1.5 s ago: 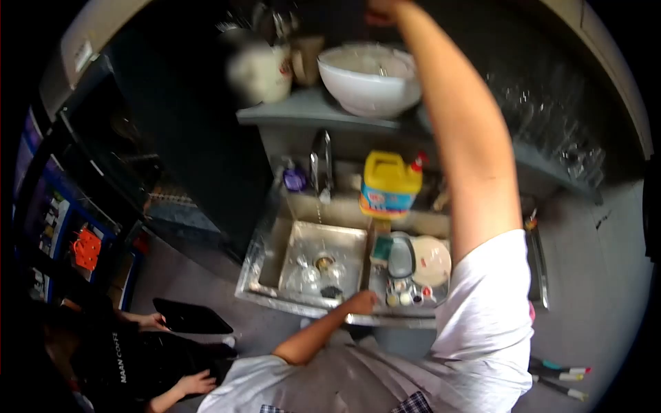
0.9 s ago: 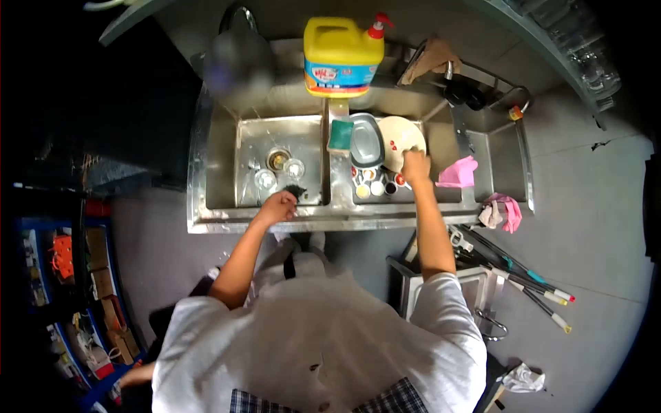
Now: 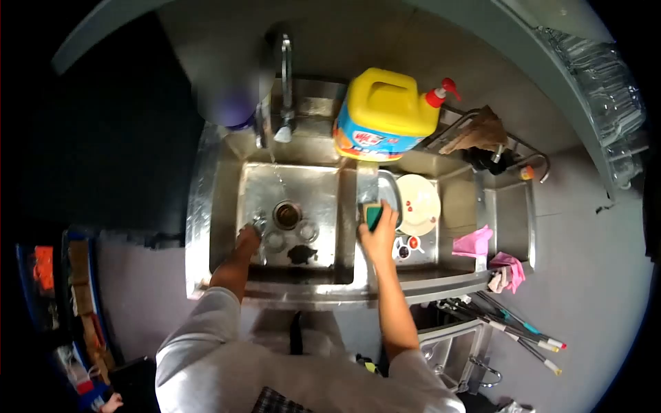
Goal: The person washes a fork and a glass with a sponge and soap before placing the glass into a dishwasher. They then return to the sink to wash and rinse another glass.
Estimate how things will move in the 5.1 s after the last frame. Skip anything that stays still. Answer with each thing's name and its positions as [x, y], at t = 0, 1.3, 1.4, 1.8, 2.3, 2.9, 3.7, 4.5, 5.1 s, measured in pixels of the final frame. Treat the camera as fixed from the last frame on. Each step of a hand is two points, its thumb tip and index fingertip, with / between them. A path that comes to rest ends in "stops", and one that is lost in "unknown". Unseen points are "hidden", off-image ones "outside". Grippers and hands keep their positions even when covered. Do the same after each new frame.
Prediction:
yellow and green sponge: [372, 215] [300, 162] [301, 190] [293, 246] [303, 254] [331, 236] hidden [282, 230] [292, 207]
metal fork: hidden [284, 224] [288, 223] [283, 208] [288, 215] [275, 212] [252, 205] [286, 184] [269, 194]
left hand: [258, 241]/[251, 232] [275, 190]/[279, 190] [279, 192]/[282, 193] [274, 191]/[278, 191] [278, 192]/[281, 189] [247, 200]/[243, 204] [229, 223]/[230, 225] [270, 219]/[269, 221] [259, 219]/[260, 215]
right hand: [367, 225]/[384, 201] [289, 152]/[296, 143] [289, 186]/[295, 182] [282, 229]/[282, 227] [283, 236]/[287, 236] [312, 221]/[313, 221] [287, 140]/[288, 133] [269, 206]/[271, 209] [299, 178]/[290, 189]

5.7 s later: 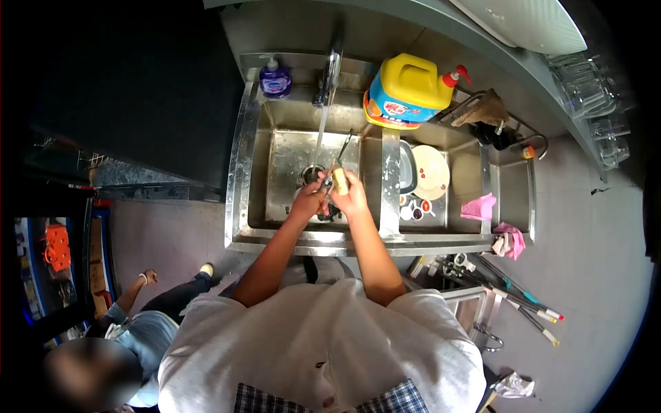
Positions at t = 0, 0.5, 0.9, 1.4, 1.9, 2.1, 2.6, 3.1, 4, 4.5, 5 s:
yellow and green sponge: [340, 181] [342, 149] [345, 157] [337, 169] [362, 160] [361, 166] [364, 173] [365, 163] [388, 175] [369, 175] [349, 176]
metal fork: [339, 158] [328, 181] [328, 173] [328, 162] [360, 161] [366, 179] [354, 171] [336, 161] [307, 189] [310, 154] [312, 162]
left hand: [325, 188]/[326, 192] [324, 198]/[325, 200] [308, 208]/[310, 212] [322, 203]/[326, 204] [351, 198]/[350, 189] [361, 155]/[358, 158] [345, 145]/[349, 153] [307, 146]/[315, 150] [274, 174]/[285, 181] [298, 147]/[302, 154] [309, 170]/[311, 181]
right hand: [345, 169]/[333, 171] [341, 140]/[333, 145] [348, 151]/[338, 154] [342, 180]/[338, 180] [364, 176]/[359, 174] [370, 182]/[365, 178] [373, 195]/[365, 190] [374, 182]/[368, 174] [402, 177]/[417, 174] [350, 161]/[345, 159] [316, 132]/[312, 137]

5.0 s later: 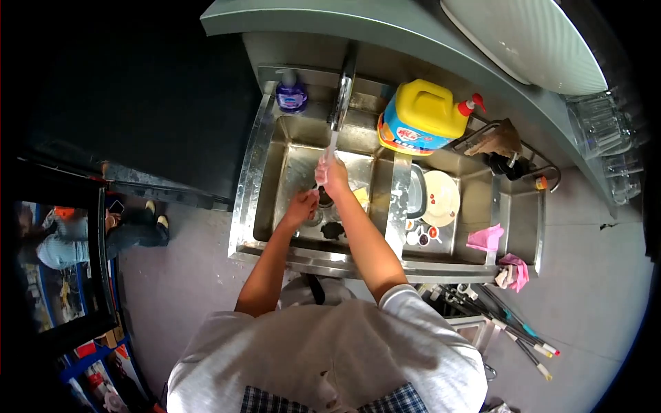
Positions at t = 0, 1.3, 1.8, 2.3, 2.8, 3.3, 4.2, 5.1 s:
metal fork: [320, 183] [327, 168] [331, 166] [328, 156] [329, 163] [328, 157] [401, 176] hidden
left hand: [316, 191]/[317, 202] [329, 158]/[334, 166] [326, 178]/[331, 183] [332, 165]/[330, 165] [326, 179]/[325, 182] [332, 170]/[328, 171] [331, 193]/[331, 190] [301, 225]/[303, 220]
right hand: [327, 153]/[323, 158] [333, 147]/[324, 148] [339, 143]/[339, 145] [332, 148]/[331, 148] [336, 147]/[335, 146] [325, 143]/[331, 143] [441, 170]/[433, 174] unknown

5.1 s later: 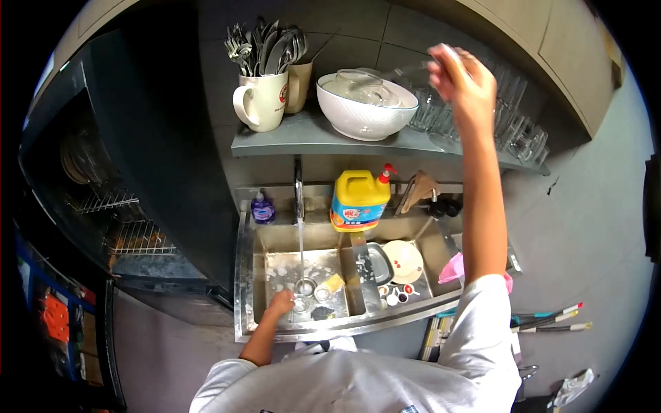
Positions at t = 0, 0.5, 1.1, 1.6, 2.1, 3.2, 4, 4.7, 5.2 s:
yellow and green sponge: [333, 284] [333, 284] [333, 284] [333, 284] [333, 284] hidden hidden hidden [348, 258]
metal fork: [415, 69] [316, 51] hidden hidden hidden hidden hidden hidden hidden
metal fork: hidden hidden hidden hidden hidden [309, 264] [296, 279] [307, 258] [303, 253]
left hand: [292, 302]/[293, 299] [281, 308]/[282, 307] [290, 309]/[288, 310] [289, 308]/[285, 309] [299, 320]/[292, 315] [299, 275]/[304, 280] [301, 260]/[300, 260] [298, 251]/[300, 249] [279, 256]/[281, 251]
right hand: [447, 50]/[435, 54] [328, 34]/[325, 43] [390, 180]/[388, 184] [387, 265]/[386, 265] [383, 271]/[379, 269] [320, 253]/[322, 255] [310, 251]/[309, 255] [326, 281]/[324, 278] [345, 253]/[347, 246]

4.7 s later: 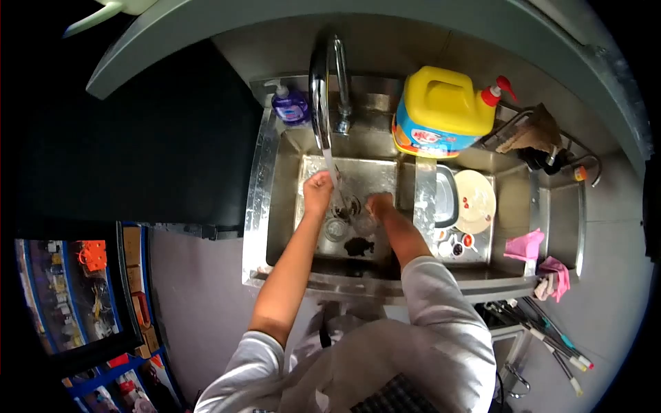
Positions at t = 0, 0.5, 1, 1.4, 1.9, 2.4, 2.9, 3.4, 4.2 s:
yellow and green sponge: hidden [405, 198] [396, 206] [398, 210] [378, 208] [367, 232] [363, 245] [373, 189] [400, 186]
metal fork: [340, 197] [333, 190] [333, 182] [334, 188] [313, 200] [340, 212] [385, 220] [358, 227] [365, 212]
left hand: [332, 179]/[335, 177] [300, 188]/[303, 180] [305, 194]/[302, 189] [307, 211]/[307, 208] [288, 227]/[289, 221] [318, 245]/[319, 237] [358, 254]/[361, 246] [349, 243]/[350, 236] [347, 245]/[348, 242]
right hand: [371, 208]/[371, 203] [402, 192]/[408, 180] [401, 204]/[389, 191] [416, 204]/[392, 195] [389, 198]/[372, 197] [380, 216]/[366, 217] [363, 231]/[363, 228] [377, 171]/[371, 174] [396, 171]/[394, 172]

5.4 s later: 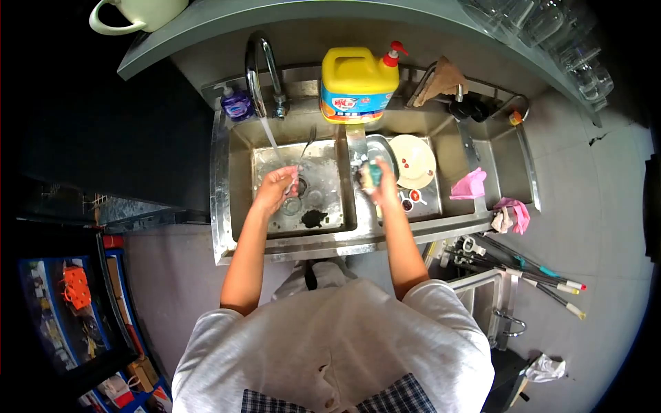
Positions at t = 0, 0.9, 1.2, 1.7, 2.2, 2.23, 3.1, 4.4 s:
yellow and green sponge: [370, 176] [307, 164] [301, 157] [323, 135] [313, 164] [314, 160] [352, 159] [328, 182]
metal fork: [303, 155] [304, 157] [297, 165] [298, 170] [304, 187] [304, 185] [300, 172] [281, 156]
left hand: [295, 175]/[299, 171] [301, 189]/[304, 192] [293, 195]/[297, 195] [291, 196]/[294, 200] [301, 197]/[297, 207] [301, 198]/[298, 206] [295, 191]/[299, 206] [278, 170]/[280, 179]
right hand: [376, 160]/[369, 163] [304, 155]/[302, 161] [298, 146]/[296, 149] [322, 126]/[319, 124] [318, 149]/[308, 159] [320, 144]/[311, 153] [348, 153]/[352, 159] [281, 141]/[278, 147]

